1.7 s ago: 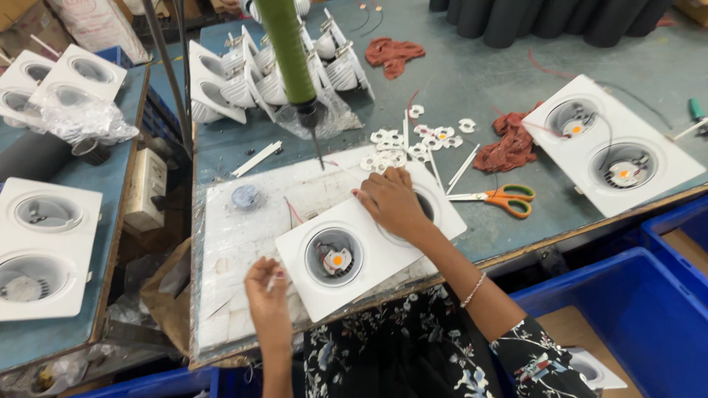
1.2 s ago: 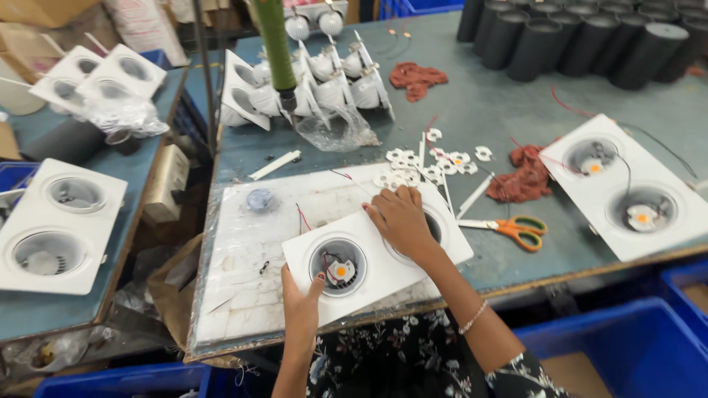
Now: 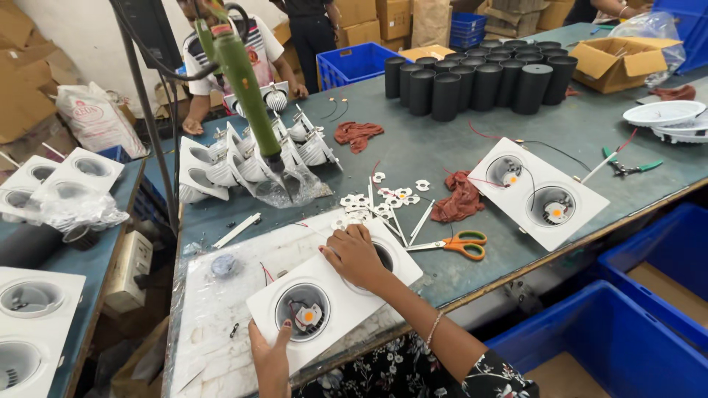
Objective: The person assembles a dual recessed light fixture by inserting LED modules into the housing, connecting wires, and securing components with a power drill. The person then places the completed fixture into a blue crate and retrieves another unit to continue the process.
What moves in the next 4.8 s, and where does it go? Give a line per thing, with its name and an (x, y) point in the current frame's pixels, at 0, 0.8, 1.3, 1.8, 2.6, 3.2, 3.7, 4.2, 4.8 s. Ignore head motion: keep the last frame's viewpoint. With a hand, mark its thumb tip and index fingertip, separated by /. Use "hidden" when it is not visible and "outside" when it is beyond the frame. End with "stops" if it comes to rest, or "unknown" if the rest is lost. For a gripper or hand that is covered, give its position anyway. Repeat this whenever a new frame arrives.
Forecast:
left hand: (290, 325)/(270, 313) (294, 323)/(272, 309) (291, 326)/(269, 313) (281, 324)/(261, 310) (283, 323)/(261, 310) (292, 327)/(279, 312) (290, 332)/(273, 313) (288, 335)/(276, 321) (276, 330)/(269, 321)
right hand: (323, 252)/(330, 251) (326, 248)/(332, 248) (326, 247)/(332, 247) (325, 249)/(332, 248) (326, 250)/(333, 249) (328, 251)/(331, 243) (329, 249)/(332, 245) (345, 242)/(345, 226) (378, 256)/(393, 240)

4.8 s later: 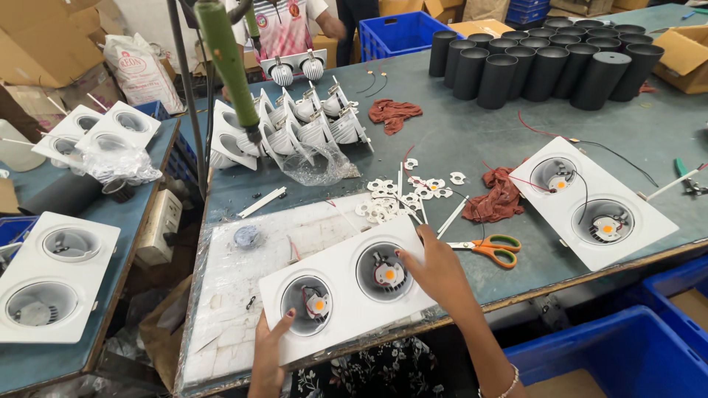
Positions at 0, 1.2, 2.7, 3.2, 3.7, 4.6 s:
white dual recessed light fixture: (346, 287) (365, 289) (372, 291) (354, 293) stops
left hand: (292, 312)/(286, 300) (318, 301)/(311, 297) (303, 306)/(306, 307) (306, 307)/(304, 305) (309, 303)/(307, 301) (311, 306)/(312, 306)
right hand: (402, 254)/(419, 239) (332, 272)/(334, 246) (336, 279)/(335, 264) (324, 303)/(331, 297) (322, 305)/(327, 302) (321, 303)/(325, 296)

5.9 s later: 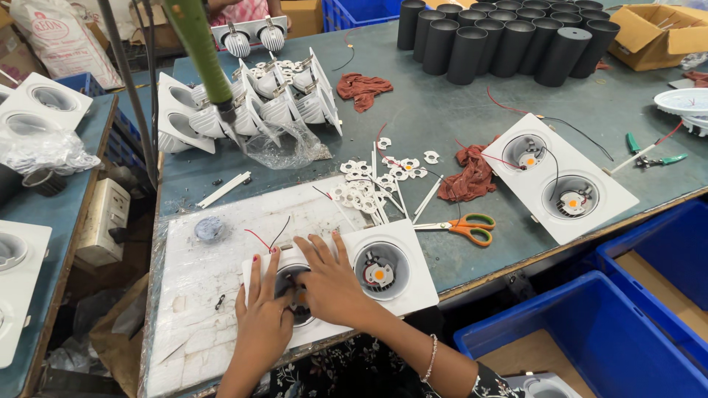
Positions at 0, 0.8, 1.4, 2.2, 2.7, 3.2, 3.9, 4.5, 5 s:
left hand: (284, 314)/(297, 294) (282, 296)/(296, 287) (282, 228)/(278, 253) (299, 219)/(303, 218) (292, 211)/(294, 208) (299, 210)/(298, 210) (299, 209)/(298, 210) (304, 213)/(302, 215) (296, 214)/(297, 214)
right hand: (303, 296)/(305, 289) (304, 293)/(306, 285) (308, 290)/(304, 286) (303, 287)/(302, 284) (336, 241)/(322, 239) (525, 149)/(525, 94) (422, 195)/(418, 192) (387, 246)/(388, 242) (386, 242)/(391, 236)

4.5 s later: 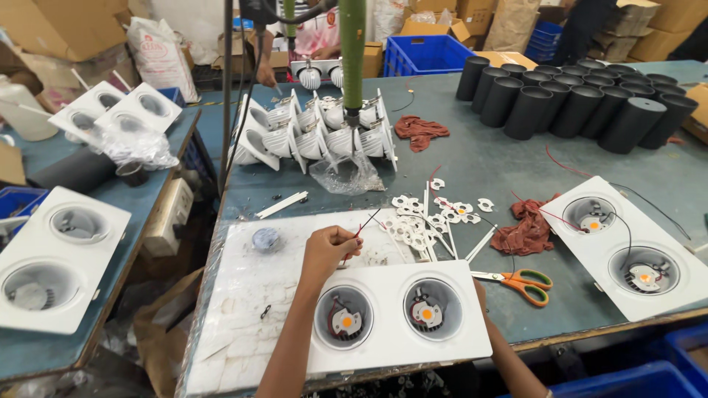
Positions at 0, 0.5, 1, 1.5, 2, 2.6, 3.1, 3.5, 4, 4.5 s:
white dual recessed light fixture: (393, 314) (385, 318) (386, 316) (390, 333) (388, 318) (392, 313) (399, 310) stops
thin white wire sleeve: hidden hidden hidden hidden hidden (438, 203) (396, 153) (372, 150) (355, 177) (358, 186)
left hand: (358, 240)/(355, 241) (351, 240)/(351, 240) (347, 246)/(345, 249) (350, 248)/(349, 248) (348, 240)/(348, 239) (342, 226)/(345, 222) (339, 222)/(340, 212) (340, 225)/(340, 215) (342, 223)/(344, 217) (343, 223)/(345, 217)
right hand: (433, 289)/(434, 285) (432, 284)/(438, 279) (437, 281)/(440, 278) (441, 281)/(444, 279) (421, 246)/(430, 246) (441, 211)/(434, 213) (383, 185)/(382, 181) (352, 184)/(356, 178) (344, 210)/(343, 201) (347, 214)/(343, 211)

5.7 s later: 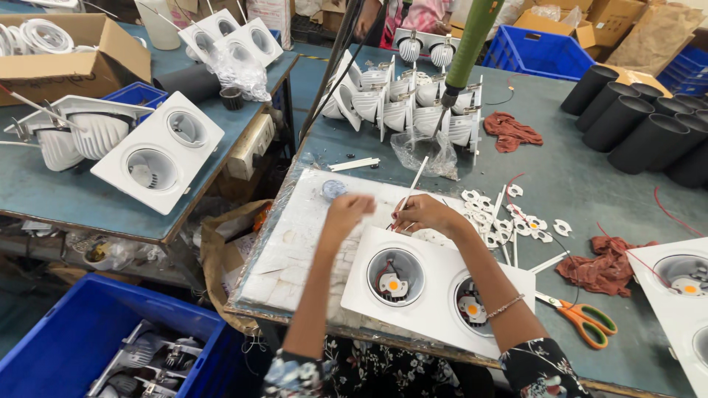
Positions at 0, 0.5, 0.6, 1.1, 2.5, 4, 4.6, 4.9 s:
white dual recessed light fixture: (438, 293) (436, 291) (436, 292) (435, 294) (443, 302) (447, 305) stops
thin white wire sleeve: (412, 189) (403, 188) (397, 193) (395, 209) (384, 228) (376, 216) (375, 219) (371, 224)
left hand: (369, 204)/(374, 205) (382, 237)/(389, 241) (382, 235)/(391, 244) (381, 237)/(391, 243) (379, 251)/(387, 255) (381, 254)/(386, 263) (380, 254)/(387, 263) (382, 260)/(387, 265)
right hand: (397, 216)/(395, 217) (394, 218)/(393, 221) (392, 226)/(393, 229) (389, 230)/(387, 233) (386, 240)/(382, 241) (378, 243)/(386, 250) (380, 241)/(380, 248) (385, 230)/(386, 234)

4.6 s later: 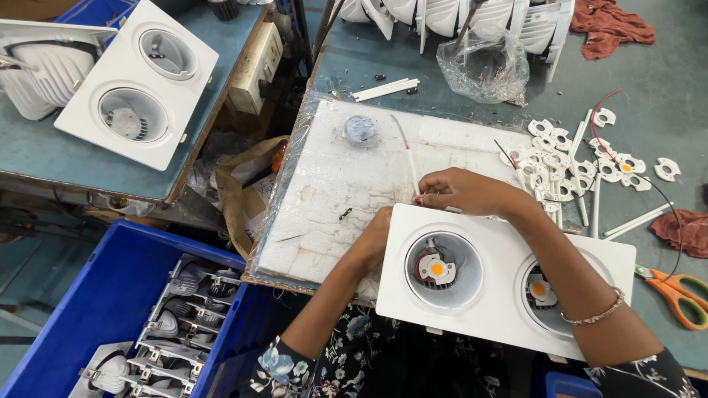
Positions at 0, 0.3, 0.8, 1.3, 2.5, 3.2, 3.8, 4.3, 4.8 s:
white dual recessed light fixture: (503, 282) (504, 281) (506, 281) (492, 250) (510, 285) (511, 289) (506, 286) (507, 277) (499, 273)
left hand: (419, 216)/(426, 224) (421, 221)/(426, 224) (426, 219)/(434, 219) (432, 200)/(438, 203) (448, 292)/(416, 283) (443, 285)/(420, 275) (382, 205)/(393, 203) (422, 207)/(431, 210) (418, 213)/(429, 219)
right hand: (419, 201)/(418, 207) (425, 187)/(426, 189) (464, 262)/(466, 250) (450, 232)/(458, 223) (450, 274)/(443, 260) (458, 275)/(443, 255) (458, 277)/(438, 258) (456, 272)/(437, 256) (452, 269)/(438, 255)

